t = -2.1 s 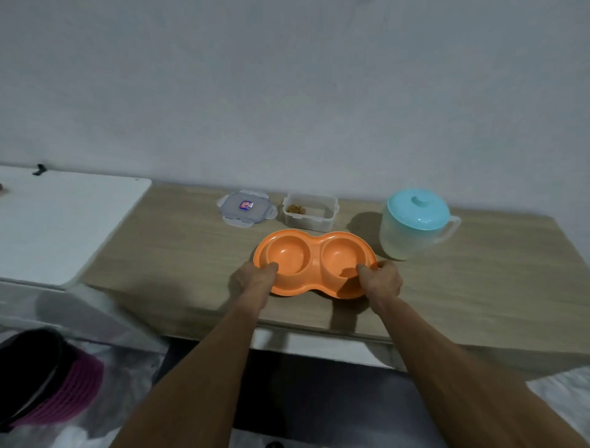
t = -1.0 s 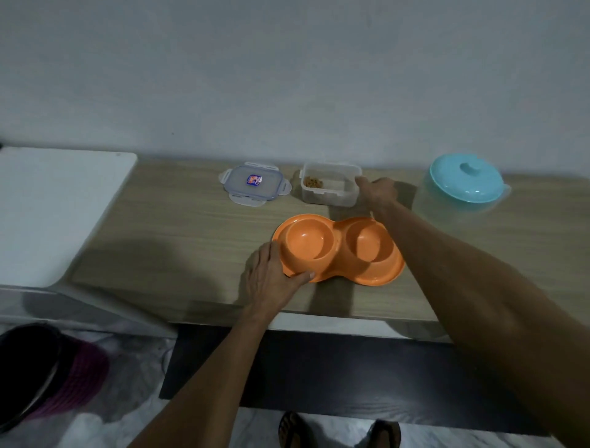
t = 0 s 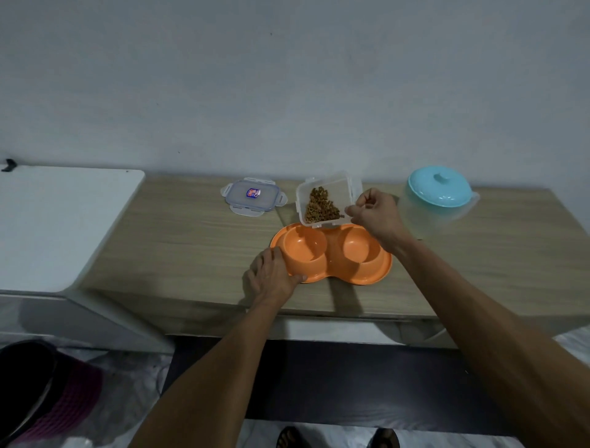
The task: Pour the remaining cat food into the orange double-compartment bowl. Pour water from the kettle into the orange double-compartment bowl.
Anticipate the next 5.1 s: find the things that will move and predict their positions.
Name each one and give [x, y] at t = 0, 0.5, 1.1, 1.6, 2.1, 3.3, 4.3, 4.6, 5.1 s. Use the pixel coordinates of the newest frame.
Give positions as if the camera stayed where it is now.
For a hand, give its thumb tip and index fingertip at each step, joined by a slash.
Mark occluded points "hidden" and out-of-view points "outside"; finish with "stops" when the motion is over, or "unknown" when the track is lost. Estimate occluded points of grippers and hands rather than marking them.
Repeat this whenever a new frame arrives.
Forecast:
clear plastic container: [326, 200] [316, 218] [307, 234] [330, 192] [320, 196] stops
translucent water pitcher with blue lid: [434, 200] [434, 200] [434, 200] [434, 200] [434, 200] [431, 201] [421, 205] [415, 214] [411, 222]
left hand: [306, 276]/[278, 248] [307, 276]/[280, 249] [303, 276]/[277, 245] [306, 277]/[279, 251] [306, 275]/[277, 246] [369, 266]/[335, 231] [369, 266]/[334, 231] [367, 266]/[334, 231] [363, 271]/[334, 231]
right hand: [346, 210]/[358, 207] [335, 240]/[343, 229] [334, 256]/[330, 243] [348, 201]/[361, 197] [340, 196]/[344, 199] [477, 173]/[467, 182] [458, 183]/[464, 194] [448, 182]/[453, 198] [438, 191]/[445, 204]

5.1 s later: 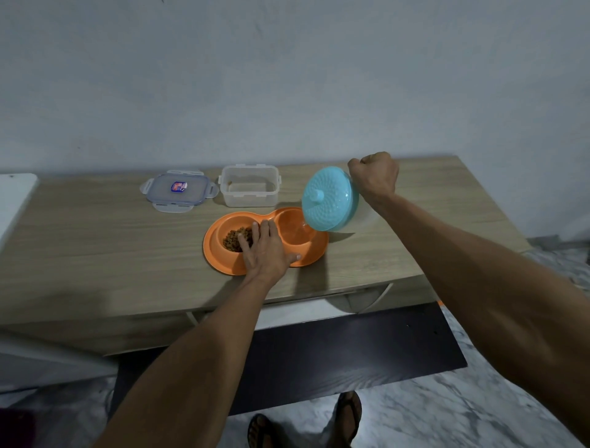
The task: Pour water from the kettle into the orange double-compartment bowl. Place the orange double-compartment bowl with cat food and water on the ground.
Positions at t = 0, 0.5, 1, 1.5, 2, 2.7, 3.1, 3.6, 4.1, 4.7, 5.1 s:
translucent water pitcher with blue lid: [338, 200] [339, 200] [340, 200] [340, 200] [340, 199] [341, 197] [349, 191] [348, 184] stops
left hand: [300, 253]/[269, 217] [300, 253]/[269, 217] [301, 254]/[269, 217] [301, 253]/[269, 217] [300, 254]/[270, 218] [300, 254]/[269, 218] [300, 253]/[269, 218] [297, 255]/[269, 217] [297, 255]/[269, 218] [240, 226]/[209, 224] [227, 236]/[206, 250]
right hand: [359, 167]/[365, 179] [359, 166]/[366, 177] [362, 165]/[368, 176] [361, 164]/[369, 175] [362, 163]/[369, 174] [366, 166]/[374, 174] [381, 170]/[384, 175] [373, 174]/[377, 177] [379, 169]/[375, 178] [349, 220]/[362, 228] [304, 231]/[323, 238]

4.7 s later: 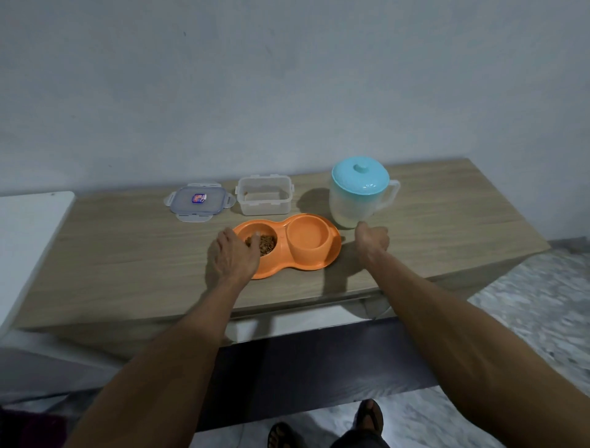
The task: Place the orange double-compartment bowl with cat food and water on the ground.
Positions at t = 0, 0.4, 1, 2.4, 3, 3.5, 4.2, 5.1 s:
orange double-compartment bowl: [284, 245] [284, 246] [294, 257] outside [584, 249] [506, 279] [462, 302] [468, 305]
left hand: [256, 232]/[227, 231] [245, 242]/[225, 256] [257, 259]/[244, 271] outside outside [550, 263]/[533, 270] [487, 299]/[479, 303] [503, 293]/[483, 299]
right hand: [360, 224]/[374, 232] [317, 236]/[336, 242] [334, 251]/[351, 255] outside outside outside [520, 296]/[523, 298] [534, 288]/[537, 292]

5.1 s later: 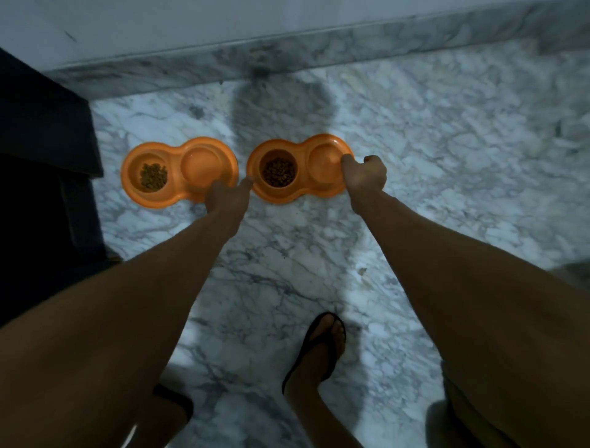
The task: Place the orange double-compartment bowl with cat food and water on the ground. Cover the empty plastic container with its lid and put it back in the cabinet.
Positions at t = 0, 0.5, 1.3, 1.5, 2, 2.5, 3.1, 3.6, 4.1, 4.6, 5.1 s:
orange double-compartment bowl: [301, 168] [277, 184] stops

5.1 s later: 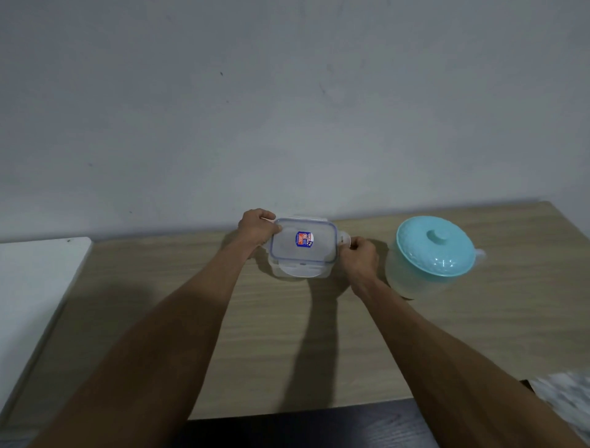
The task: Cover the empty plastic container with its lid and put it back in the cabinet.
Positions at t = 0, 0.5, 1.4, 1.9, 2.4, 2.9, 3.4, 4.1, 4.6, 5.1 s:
clear plastic container: [303, 256] [302, 257] [299, 260] [300, 258] [301, 258] [308, 307] outside [299, 421] [291, 374] [288, 377]
clear container lid with blue rim and label: [304, 241] [302, 244] [301, 246] [302, 244] [303, 242] [309, 286] outside [298, 401] [290, 354] [287, 349]
left hand: [281, 228]/[276, 220] [279, 238]/[262, 233] [277, 245]/[262, 243] [277, 245]/[262, 243] [278, 242]/[274, 248] [278, 298]/[277, 313] outside [276, 437]/[273, 416] [276, 398]/[262, 377] [273, 394]/[263, 378]
right hand: [345, 238]/[341, 248] [325, 238]/[347, 221] [301, 277]/[292, 221] [308, 245]/[329, 245] [311, 244]/[323, 249] [323, 294]/[332, 289] outside [313, 413]/[320, 402] [304, 367]/[319, 351] [302, 357]/[312, 344]

